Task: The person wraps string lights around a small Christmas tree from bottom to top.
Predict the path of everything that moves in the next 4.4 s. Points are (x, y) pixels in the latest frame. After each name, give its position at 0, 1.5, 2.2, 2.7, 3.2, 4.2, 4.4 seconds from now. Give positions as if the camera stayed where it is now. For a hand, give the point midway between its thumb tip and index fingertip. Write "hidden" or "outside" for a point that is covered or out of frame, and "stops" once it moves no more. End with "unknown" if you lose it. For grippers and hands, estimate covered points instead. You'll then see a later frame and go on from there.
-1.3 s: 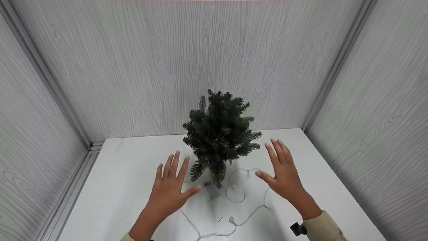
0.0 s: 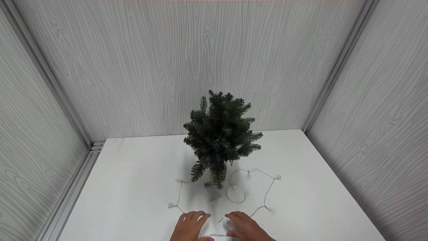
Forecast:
white string lights: (257, 209) (220, 221) (236, 198) (235, 190) (230, 183) (252, 184) (256, 180)
left hand: (208, 223) (209, 223) (198, 211) (190, 201) (178, 176) (191, 160) (194, 161)
right hand: (224, 221) (222, 217) (241, 194) (246, 185) (247, 182) (268, 186) (272, 181)

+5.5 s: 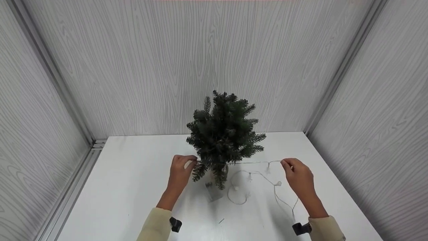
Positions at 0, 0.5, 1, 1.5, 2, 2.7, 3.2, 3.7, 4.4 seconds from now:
white string lights: (267, 164) (265, 168) (261, 170) (266, 184) (268, 181) (279, 177) (284, 175) (288, 172) (280, 171)
left hand: (194, 157) (197, 160) (236, 170) (260, 170) (255, 167) (254, 162) (260, 156) (265, 147) (265, 143)
right hand: (279, 159) (272, 162) (264, 164) (260, 171) (269, 173) (291, 176) (302, 175) (299, 169) (291, 169)

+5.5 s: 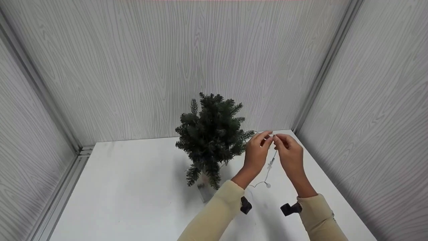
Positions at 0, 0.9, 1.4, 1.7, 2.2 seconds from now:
white string lights: (272, 161) (274, 148) (270, 155) (269, 154) (267, 146)
left hand: (270, 132) (264, 115) (263, 113) (267, 110) (268, 107)
right hand: (271, 133) (274, 150) (276, 127) (273, 115) (267, 108)

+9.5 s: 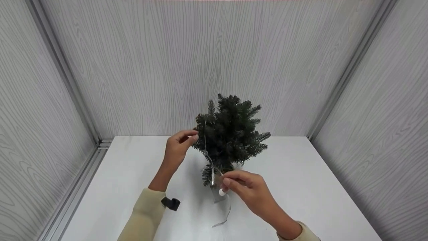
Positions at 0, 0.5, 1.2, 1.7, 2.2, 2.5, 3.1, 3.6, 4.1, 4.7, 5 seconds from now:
white string lights: (209, 158) (214, 167) (226, 159) (234, 158) (237, 158) (242, 159) (243, 155) (245, 151) (253, 142) (253, 141) (252, 145)
left hand: (194, 132) (208, 156) (214, 143) (222, 144) (220, 146) (221, 146) (226, 147) (225, 143) (228, 138) (232, 133) (249, 120)
right hand: (220, 178) (224, 182) (245, 180) (252, 178) (267, 177) (277, 176) (288, 170) (295, 163) (308, 140) (295, 120) (280, 113)

